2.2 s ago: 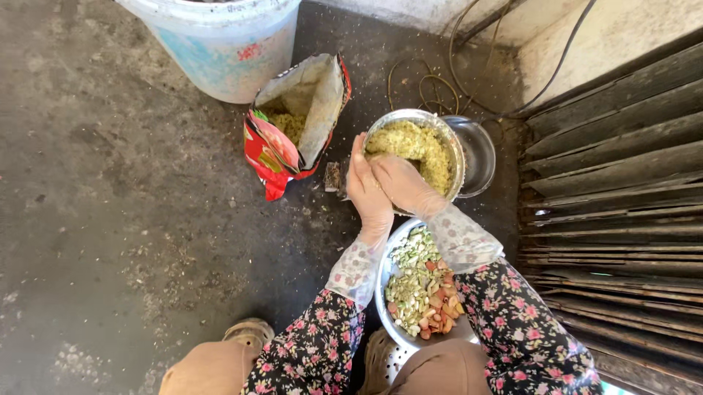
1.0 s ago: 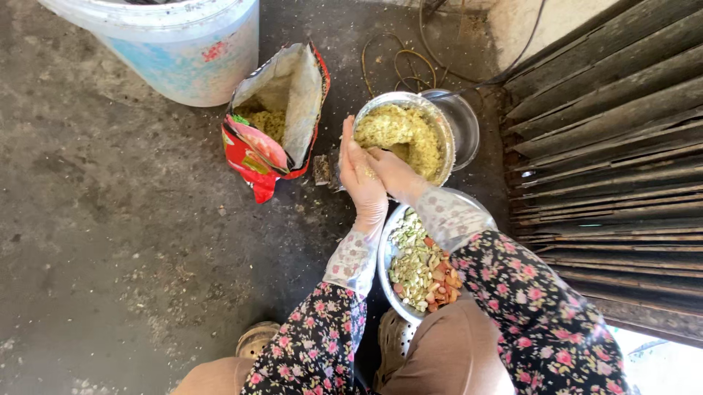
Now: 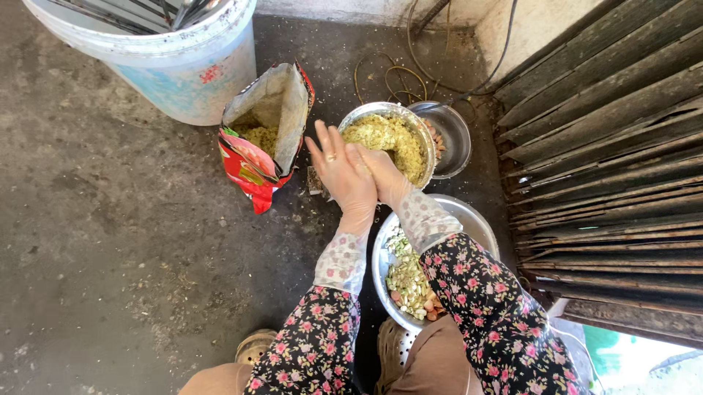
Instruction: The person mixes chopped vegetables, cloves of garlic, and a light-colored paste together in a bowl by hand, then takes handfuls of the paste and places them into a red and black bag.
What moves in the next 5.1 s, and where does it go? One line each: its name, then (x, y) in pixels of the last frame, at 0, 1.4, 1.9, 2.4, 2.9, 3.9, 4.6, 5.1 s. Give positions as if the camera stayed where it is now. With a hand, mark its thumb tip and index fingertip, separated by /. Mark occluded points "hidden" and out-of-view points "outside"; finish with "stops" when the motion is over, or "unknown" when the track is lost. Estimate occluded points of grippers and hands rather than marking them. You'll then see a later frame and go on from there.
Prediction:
red and black bag: (266, 136) (261, 128) (257, 123) (246, 141) stops
handful of yellow paste: hidden (358, 109) (260, 126) hidden hidden hidden hidden hidden
left hand: (349, 144)/(333, 125) (261, 155)/(230, 124) (259, 160)/(227, 129) (257, 132)/(243, 111) (337, 146)/(331, 135) (328, 146)/(328, 132) (331, 149)/(324, 131) (338, 148)/(327, 129)
right hand: (357, 142)/(343, 147) (383, 74)/(349, 73) (272, 101)/(262, 103) (326, 101)/(315, 97) (358, 149)/(364, 129) (347, 159)/(367, 166) (348, 149)/(341, 158) (348, 146)/(343, 157)

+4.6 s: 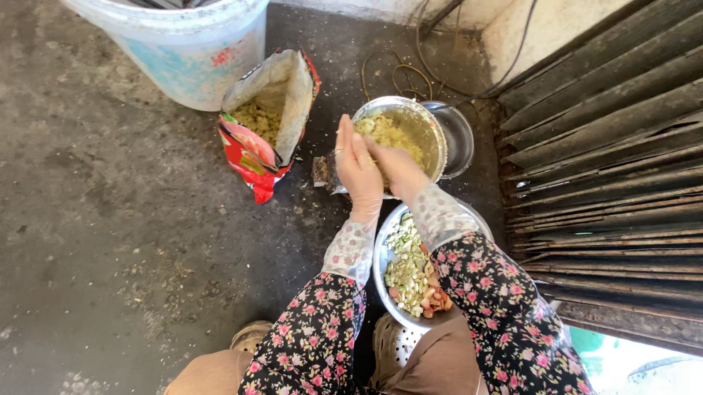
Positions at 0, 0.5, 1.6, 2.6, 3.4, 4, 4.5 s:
handful of yellow paste: hidden hidden (399, 139) (273, 106) hidden hidden hidden
left hand: (355, 135)/(347, 116) (361, 134)/(350, 115) (373, 110)/(362, 91) (255, 130)/(230, 106) (237, 103)/(213, 97) (220, 110)/(221, 103) (249, 152)/(190, 117)
right hand: (368, 136)/(358, 146) (366, 135)/(359, 146) (418, 108)/(396, 109) (289, 75)/(275, 78) (295, 93)/(320, 91) (309, 89)/(310, 74) (320, 121)/(326, 85)

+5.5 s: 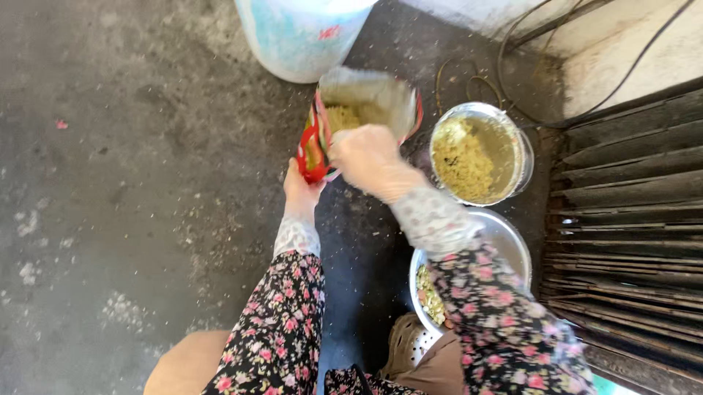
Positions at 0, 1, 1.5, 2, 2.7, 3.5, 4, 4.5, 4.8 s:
handful of yellow paste: hidden hidden hidden hidden hidden hidden hidden (448, 151) (482, 154)
left hand: (289, 153)/(308, 145) (436, 143)/(426, 118) (427, 130)/(428, 115) (428, 127)/(430, 113) (429, 129)/(432, 116) (430, 130)/(436, 116) unknown
right hand: (337, 153)/(343, 154) (460, 147)/(462, 138) (465, 126)/(459, 131) (455, 140)/(455, 133) (447, 161)/(451, 153) (429, 169)/(421, 169) (426, 161)/(422, 165) (466, 130)/(448, 129) (501, 130)/(480, 129)

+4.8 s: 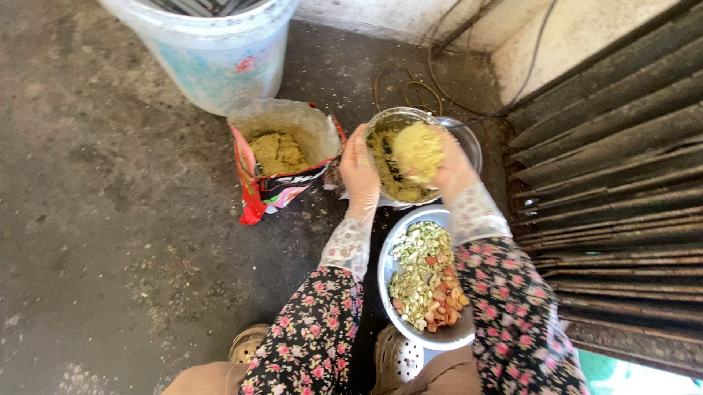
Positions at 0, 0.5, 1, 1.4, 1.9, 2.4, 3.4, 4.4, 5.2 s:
handful of yellow paste: (417, 151) (305, 129) hidden hidden hidden hidden hidden hidden hidden
right hand: (430, 126)/(410, 129) (286, 109)/(290, 115) (353, 99)/(351, 101) (396, 157)/(398, 151) (387, 155)/(375, 149) (406, 178)/(409, 177) (408, 177)/(412, 185) (420, 160)/(424, 159) (392, 178)/(409, 183)

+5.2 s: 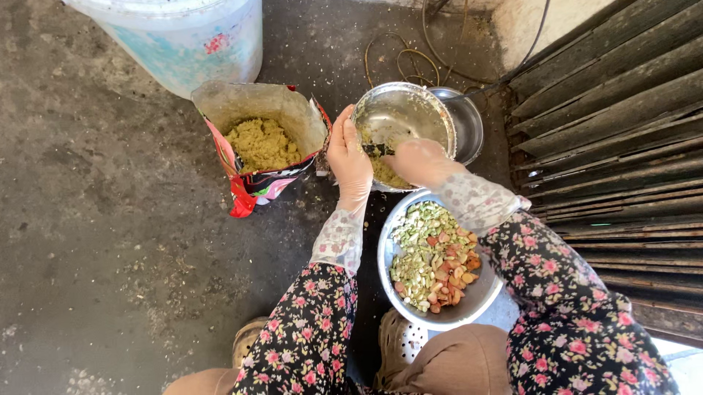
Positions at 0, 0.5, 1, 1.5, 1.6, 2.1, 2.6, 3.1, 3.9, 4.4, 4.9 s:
handful of yellow paste: hidden hidden hidden (387, 150) (390, 147) (408, 104) hidden hidden hidden hidden hidden
left hand: (348, 123)/(354, 110) (343, 122)/(353, 108) (340, 125)/(355, 111) (380, 123)/(378, 103) (380, 122)/(377, 102) (375, 118)/(365, 96) (364, 126)/(351, 102) (355, 121)/(351, 103) stops
right hand: (386, 163)/(405, 167) (364, 155)/(366, 163) (354, 138)/(348, 146) (381, 121)/(364, 123) (384, 118)/(368, 121) (416, 70)/(398, 74) (259, 122)/(234, 106) (413, 136)/(412, 135) (409, 144)/(410, 145) (396, 153)/(391, 154) (365, 131)/(364, 127)

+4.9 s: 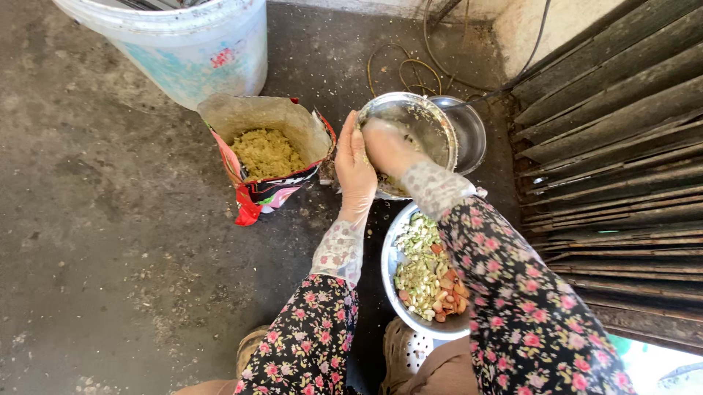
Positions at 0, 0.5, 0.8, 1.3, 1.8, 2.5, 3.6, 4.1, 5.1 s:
right hand: (369, 140)/(368, 137) (374, 135)/(371, 132) (381, 119)/(376, 106) (403, 140)/(394, 136) (449, 142)/(449, 138) (394, 142)/(395, 142) (401, 175)/(402, 176) (390, 152)/(390, 141) (372, 163)/(363, 163)

